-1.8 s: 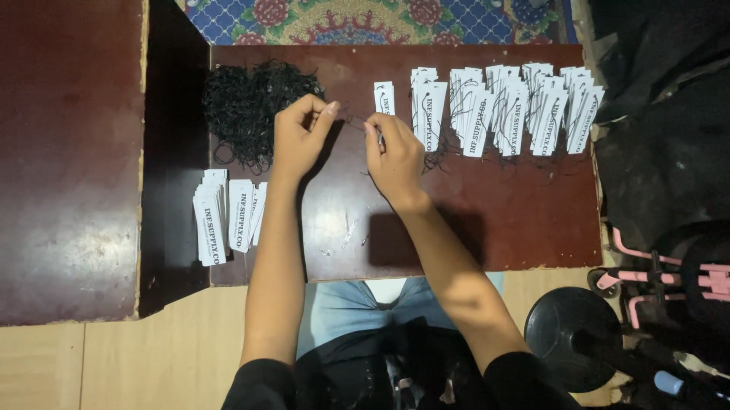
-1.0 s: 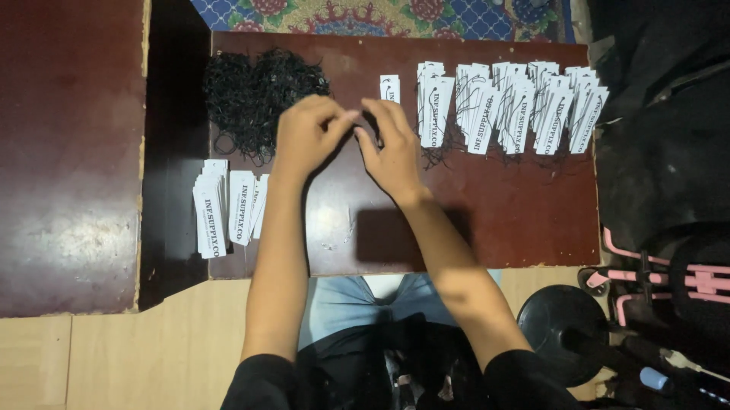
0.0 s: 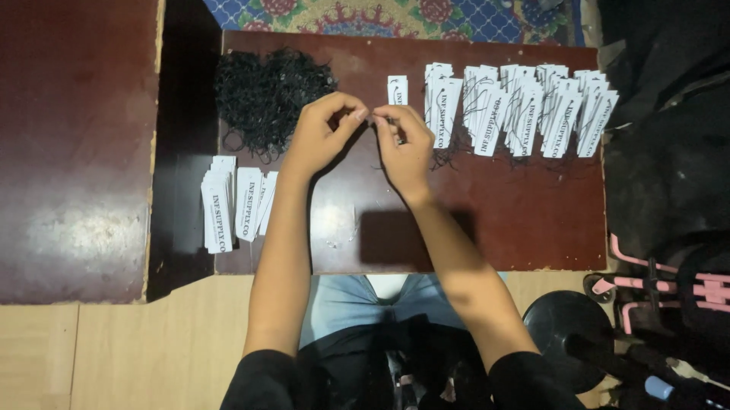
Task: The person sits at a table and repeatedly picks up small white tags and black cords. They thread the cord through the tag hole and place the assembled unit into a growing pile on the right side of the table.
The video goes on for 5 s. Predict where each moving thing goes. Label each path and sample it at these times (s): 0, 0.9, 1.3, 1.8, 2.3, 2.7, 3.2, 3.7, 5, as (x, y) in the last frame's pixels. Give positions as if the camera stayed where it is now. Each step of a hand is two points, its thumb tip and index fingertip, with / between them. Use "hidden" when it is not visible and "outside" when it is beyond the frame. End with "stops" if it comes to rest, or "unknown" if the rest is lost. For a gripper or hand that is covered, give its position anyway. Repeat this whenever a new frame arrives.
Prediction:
black cord: (372, 118) (358, 117) (359, 119) (361, 121) (367, 128) (388, 114) (391, 135) (388, 140) (399, 149)
white printed tag: (248, 204) (248, 204) (249, 207) (250, 209) (350, 152) (372, 140) (376, 131) (373, 135) (409, 115)
left hand: (365, 111)/(368, 111) (341, 130)/(337, 134) (253, 170)/(269, 161) (276, 187)/(285, 160) (351, 128)/(346, 108) (381, 111)/(378, 95) (383, 107)/(376, 83) (378, 104)/(378, 93) (386, 139)/(388, 133)
right hand: (380, 114)/(375, 110) (362, 130)/(361, 133) (362, 128)/(361, 129) (362, 132)/(361, 133) (370, 126)/(364, 125) (387, 112)/(378, 110) (392, 109)/(379, 103) (384, 120)/(380, 106) (429, 104)/(424, 97)

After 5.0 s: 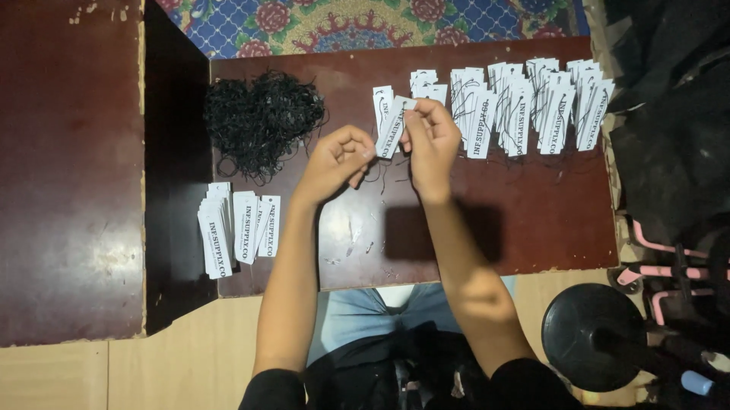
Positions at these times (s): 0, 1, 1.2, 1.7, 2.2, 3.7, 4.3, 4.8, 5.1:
white printed tag: (394, 128) (385, 121) (385, 121) (383, 120) (381, 114) stops
black cord: hidden hidden hidden hidden hidden hidden (288, 105) (328, 128) (339, 139)
left hand: (372, 154)/(373, 147) (371, 129)/(368, 136) (374, 129)/(371, 136) (399, 152)/(375, 116) (372, 124)/(366, 116) (361, 124)/(352, 127) (355, 123)/(359, 119) (296, 97)/(322, 102) (273, 101)/(307, 119)
right hand: (412, 115)/(406, 109) (422, 108)/(418, 98) (419, 108)/(415, 99) (418, 110)/(411, 102) (408, 114)/(400, 109) (276, 123)/(281, 129) (285, 96)/(309, 111) (361, 129)/(374, 150) (364, 141)/(382, 159)

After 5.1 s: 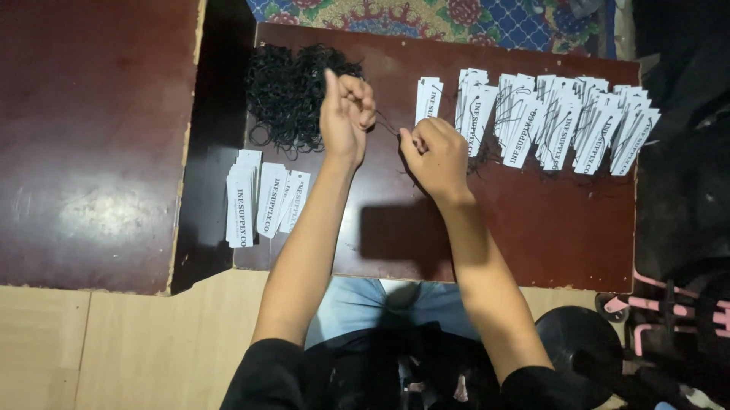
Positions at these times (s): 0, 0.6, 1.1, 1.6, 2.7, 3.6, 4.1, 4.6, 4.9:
black cord: (386, 123) (418, 142) (418, 106) (388, 140) (402, 131) (394, 148) stops
left hand: (327, 72)/(358, 97) (422, 124)/(429, 133) (365, 88)/(370, 107) (392, 103)/(377, 138) (406, 113)/(395, 132) (296, 198)/(307, 160) (273, 171)/(292, 154) (287, 207)/(296, 174) (282, 200)/(297, 175)
right hand: (407, 130)/(424, 150) (423, 118)/(435, 140) (482, 101)/(486, 133) (389, 143)/(404, 152) (406, 127)/(403, 119) (405, 129)/(403, 129) stops

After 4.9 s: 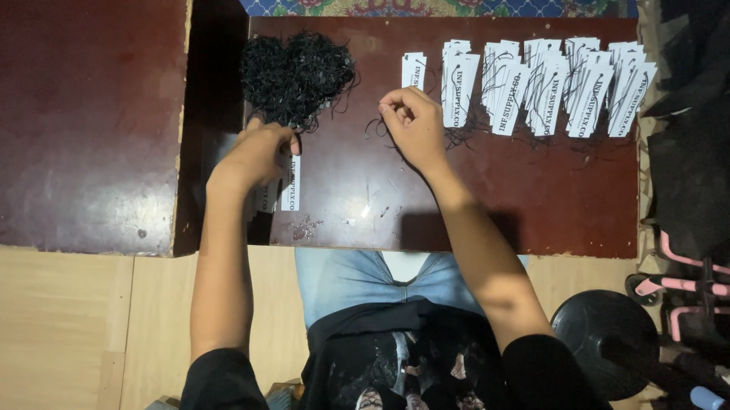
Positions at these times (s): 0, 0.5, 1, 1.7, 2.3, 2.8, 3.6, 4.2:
black cord: (376, 125) (376, 125) (376, 125) (373, 125) (395, 129) (402, 133) (402, 106) (404, 130)
white printed tag: (291, 182) (291, 182) (290, 182) (325, 161) (372, 124) (380, 120) (386, 114) (403, 95)
left hand: (278, 180)/(291, 156) (265, 169)/(278, 145) (275, 181)/(289, 148) (331, 148)/(336, 133) (385, 90)/(385, 84) (390, 89)/(387, 79) (323, 63)/(335, 78) (384, 94)/(379, 103)
right hand: (386, 106)/(382, 105) (387, 105)/(384, 105) (385, 106)/(382, 106) (379, 106)/(377, 106) (389, 99)/(382, 96) (397, 90)/(384, 91) (402, 94)/(400, 87) (421, 80)/(421, 72)

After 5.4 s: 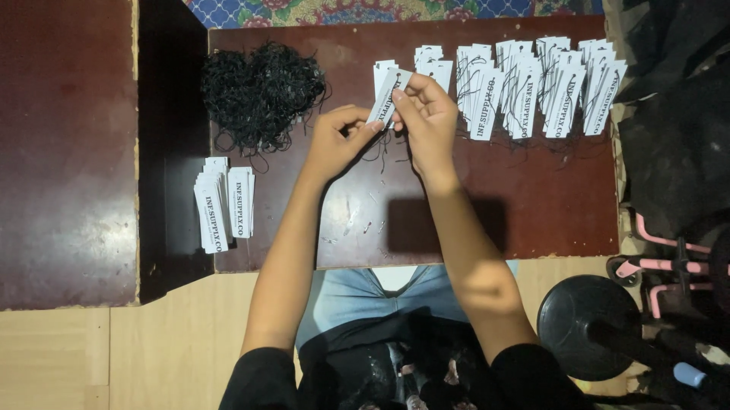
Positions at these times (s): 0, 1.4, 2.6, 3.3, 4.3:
left hand: (380, 124)/(385, 119) (372, 120)/(377, 102) (369, 119)/(379, 104) (368, 121)/(378, 100) (322, 93)/(318, 90)
right hand: (395, 92)/(398, 90) (400, 86)/(403, 71) (383, 112)/(385, 96) (380, 112)/(381, 95) (363, 120)/(363, 110)

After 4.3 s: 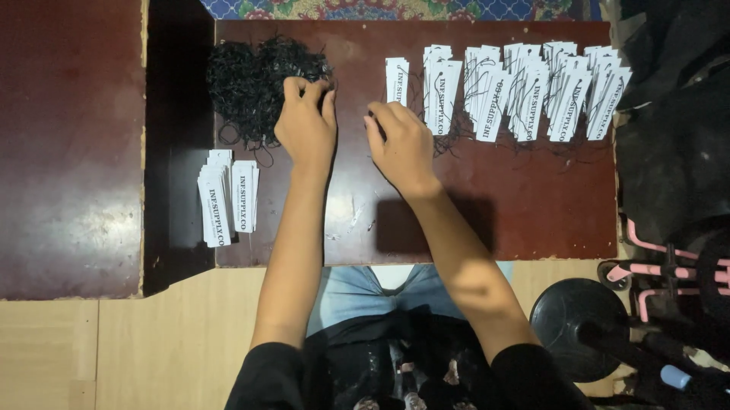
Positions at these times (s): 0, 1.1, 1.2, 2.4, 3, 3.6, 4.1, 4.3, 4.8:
black cord: (324, 87) (361, 102) (366, 105) (366, 92) (350, 122) (364, 115) (364, 117) (364, 116) (348, 133)
left hand: (329, 91)/(325, 87) (350, 96)/(358, 84) (363, 102)/(370, 89) (305, 81)/(312, 105) (343, 89)/(334, 111) (366, 101)/(343, 133) (365, 101)/(343, 133) (365, 101)/(343, 134) (348, 105)/(334, 127)
right hand: (371, 119)/(370, 109) (368, 117)/(365, 97) (368, 115)/(365, 96) (433, 90)/(423, 91) (372, 123)/(354, 119) (367, 117)/(361, 113) (366, 119)/(363, 121) (366, 120)/(364, 123) (360, 130)/(358, 131)

